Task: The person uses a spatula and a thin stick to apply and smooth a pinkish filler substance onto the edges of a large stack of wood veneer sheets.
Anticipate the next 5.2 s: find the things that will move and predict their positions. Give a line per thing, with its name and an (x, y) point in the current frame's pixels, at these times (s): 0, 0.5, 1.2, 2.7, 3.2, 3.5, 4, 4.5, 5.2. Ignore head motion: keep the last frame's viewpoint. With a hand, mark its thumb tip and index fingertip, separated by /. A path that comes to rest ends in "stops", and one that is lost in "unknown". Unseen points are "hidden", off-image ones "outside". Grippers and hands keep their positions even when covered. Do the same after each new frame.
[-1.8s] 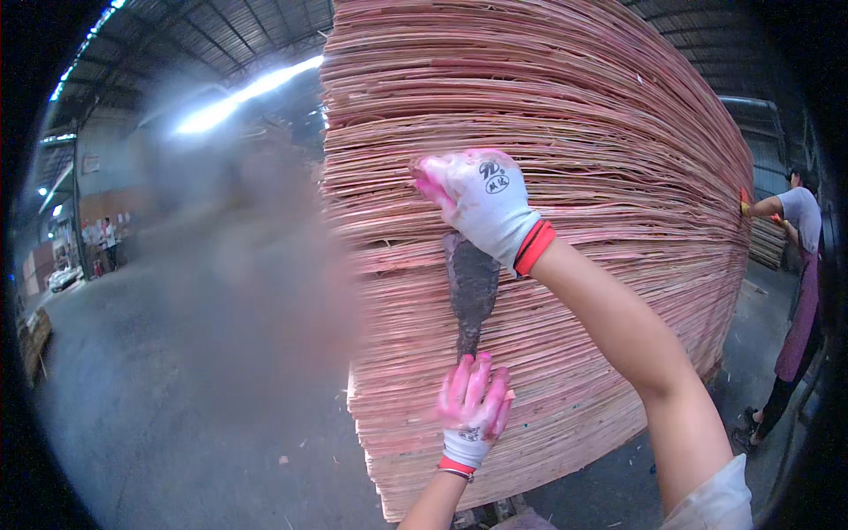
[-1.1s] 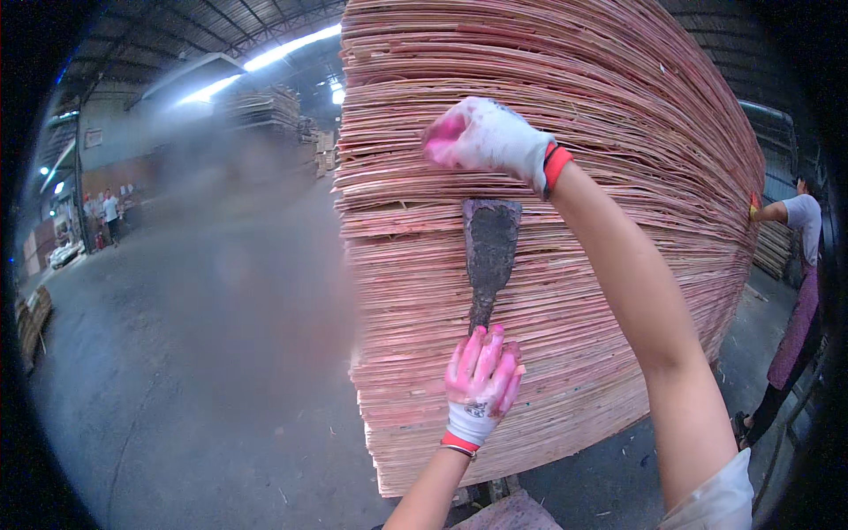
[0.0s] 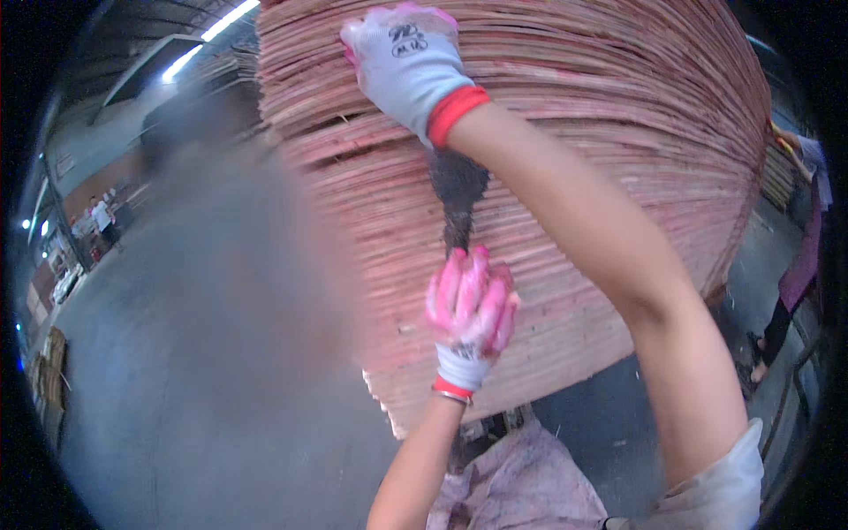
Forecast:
dark long-handled metal spatula: (458, 205) (444, 196) (445, 245) (427, 54) stops
left hand: (504, 300)/(504, 274) (500, 295)/(499, 275) (490, 334)/(481, 323) outside/(269, 7) outside/(252, 7) outside/(290, 10) outside/(260, 27) (233, 73)/(216, 89) (246, 89)/(238, 92)
right hand: (356, 61)/(364, 47) (486, 223)/(496, 230) (448, 271)/(461, 270) outside outside outside outside outside (356, 1)/(356, 1)

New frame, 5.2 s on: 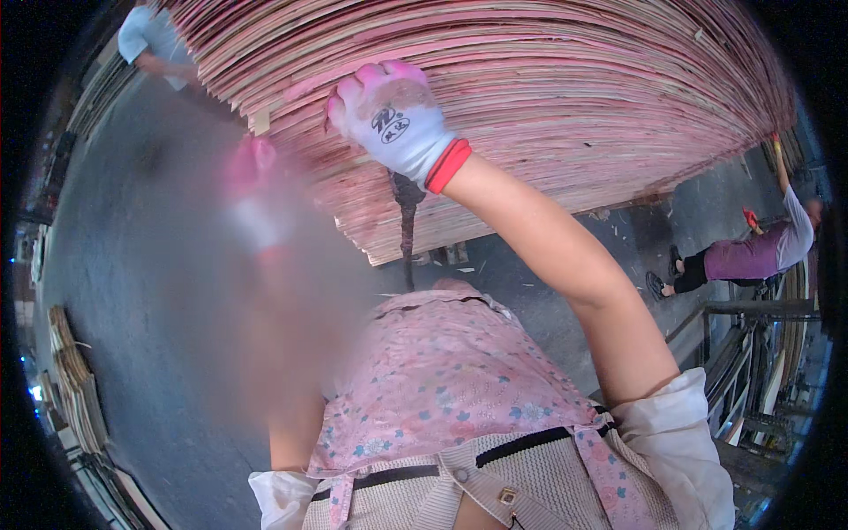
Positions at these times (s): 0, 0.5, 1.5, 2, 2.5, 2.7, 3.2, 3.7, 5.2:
left hand: (260, 145)/(246, 138) (256, 146)/(244, 140) (260, 144)/(250, 138) (259, 143)/(250, 138) (267, 141)/(255, 139) (268, 140)/(259, 138) (272, 152)/(258, 143) (273, 157)/(253, 150) (363, 79)/(378, 41)
right hand: (350, 120)/(348, 111) (354, 129)/(352, 122) (349, 122)/(350, 115) (352, 126)/(348, 112) (388, 112)/(385, 100) (383, 112)/(383, 103) (398, 132)/(380, 96) (391, 132)/(380, 100) (551, 79)/(573, 53)

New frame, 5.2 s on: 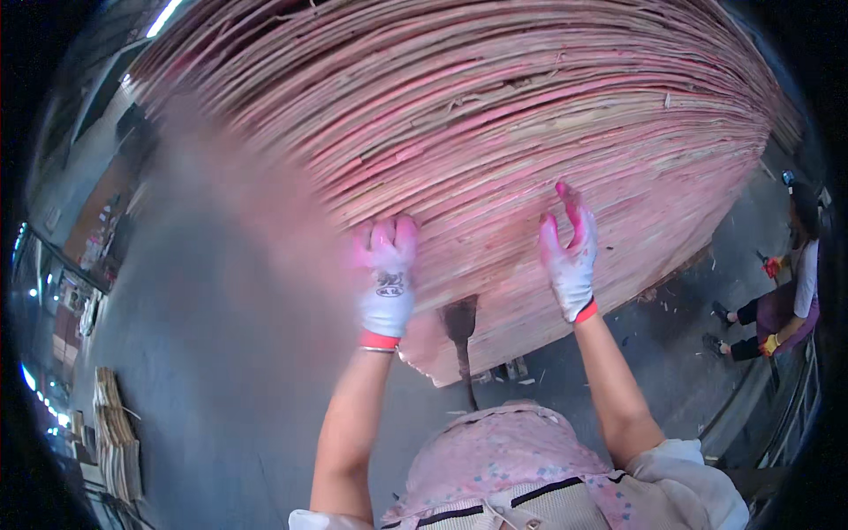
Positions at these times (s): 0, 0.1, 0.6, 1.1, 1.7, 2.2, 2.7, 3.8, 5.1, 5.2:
thin wooden stick: hidden hidden hidden (452, 215) hidden hidden hidden (469, 337) (289, 251) (326, 229)
left hand: (404, 253)/(408, 224) (404, 249)/(410, 223) (396, 243)/(397, 221) (443, 262)/(430, 255) (396, 244)/(396, 230) (409, 250)/(394, 229) (320, 363)/(294, 346) (437, 380)/(429, 364) (274, 298)/(258, 257) (272, 293)/(258, 255)
right hand: (548, 218)/(560, 188) (554, 207)/(568, 178) (511, 189)/(520, 153) (513, 197)/(517, 161) (462, 235)/(458, 208) (438, 229)/(438, 219) (523, 165)/(533, 175) (469, 346)/(478, 292) (352, 240)/(310, 228) (355, 228)/(311, 216)

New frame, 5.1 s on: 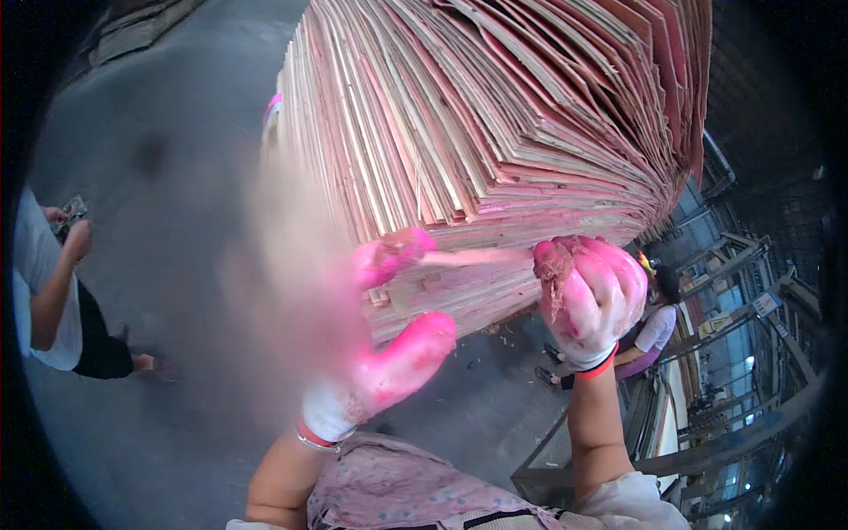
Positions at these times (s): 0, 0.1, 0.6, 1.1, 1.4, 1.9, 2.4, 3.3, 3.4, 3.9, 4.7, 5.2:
thin wooden stick: (474, 257) (489, 241) (533, 232) (540, 234) (569, 216) (583, 221) (564, 215) (533, 211) (513, 215) (491, 209) hidden hidden
left hand: (434, 316)/(408, 243) (417, 308)/(380, 234) (313, 289)/(311, 259) (293, 296)/(292, 268) (293, 302)/(292, 272) (298, 308)/(295, 278) (312, 319)/(311, 289) (308, 310)/(318, 284) (316, 306)/(319, 277) (368, 264)/(344, 212) (457, 201)/(458, 193) (481, 131)/(490, 113)
right hand: (549, 273)/(550, 254) (558, 265)/(559, 244) (576, 245)/(583, 238) (570, 257)/(579, 250) (596, 242)/(604, 238) (605, 246)/(607, 244) (596, 248)/(600, 247) (582, 245)/(588, 241) (571, 246)/(575, 235) (553, 231)/(557, 213) (523, 217)/(541, 196) (550, 162)/(574, 140)

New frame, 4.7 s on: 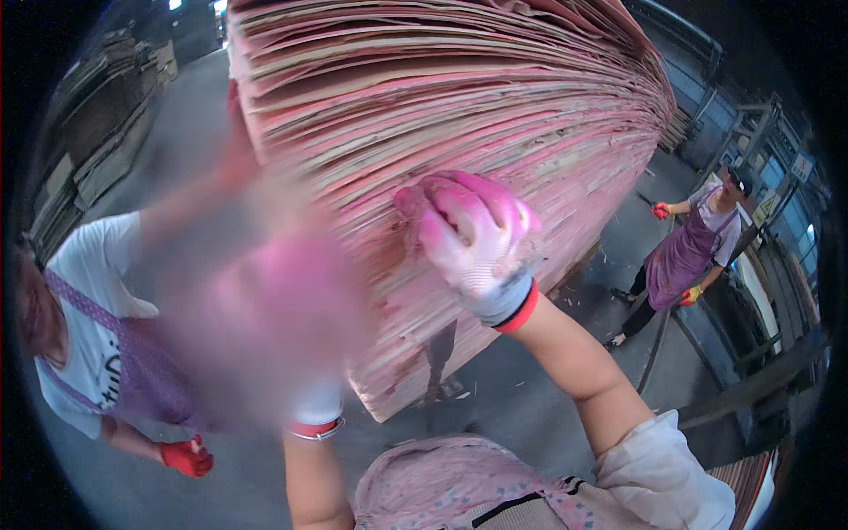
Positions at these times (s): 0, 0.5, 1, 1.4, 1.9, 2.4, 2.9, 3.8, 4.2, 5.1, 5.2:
left hand: (314, 259)/(298, 258) (309, 182)/(296, 168) (327, 138)/(313, 126) (314, 145)/(300, 130) (293, 166)/(277, 148) (262, 165)/(261, 155) (382, 122)/(324, 58) (405, 49)/(419, 16) (384, 44)/(399, 13) (442, 108)/(427, 15) (445, 108)/(433, 17)
right hand: (420, 223)/(412, 198) (423, 149)/(422, 115) (443, 138)/(447, 104) (422, 140)/(417, 104) (420, 150)/(416, 116) (440, 141)/(434, 107) (475, 126)/(503, 80) (462, 51)/(508, 11) (463, 119)/(513, 62) (590, 130)/(603, 133) (587, 127)/(598, 130)

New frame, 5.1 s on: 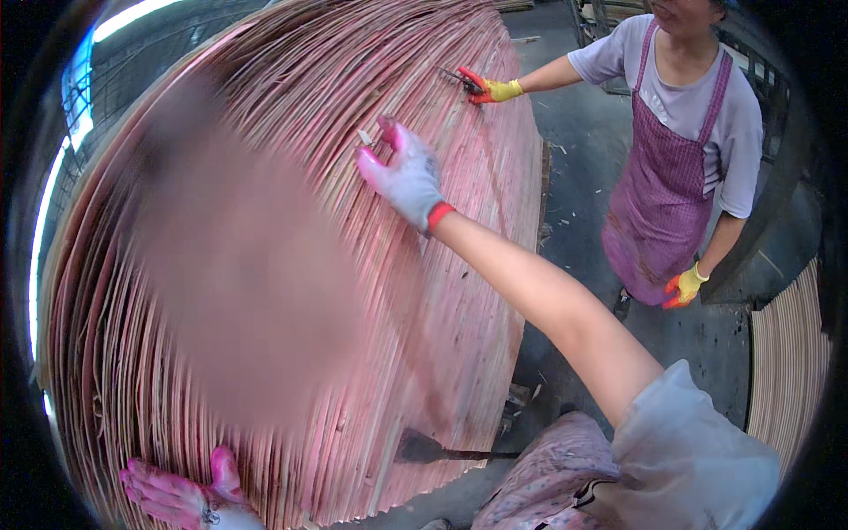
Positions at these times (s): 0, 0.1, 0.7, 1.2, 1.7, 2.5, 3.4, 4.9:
dark long-handled metal spatula: (437, 452) (437, 452) (437, 452) (437, 452) (437, 452) (437, 449) (457, 462) (459, 435)
left hand: (214, 447)/(130, 452) (214, 443)/(131, 447) (214, 430)/(131, 435) (210, 447)/(128, 458) (205, 447)/(128, 458) (213, 483)/(166, 479) (220, 514)/(204, 508) outside
right hand: (362, 156)/(384, 128) (359, 151)/(378, 127) (421, 204)/(422, 212) (469, 337)/(471, 338) (482, 434)/(469, 418) (442, 465)/(447, 456) (464, 478)/(461, 468) (464, 454)/(456, 443)

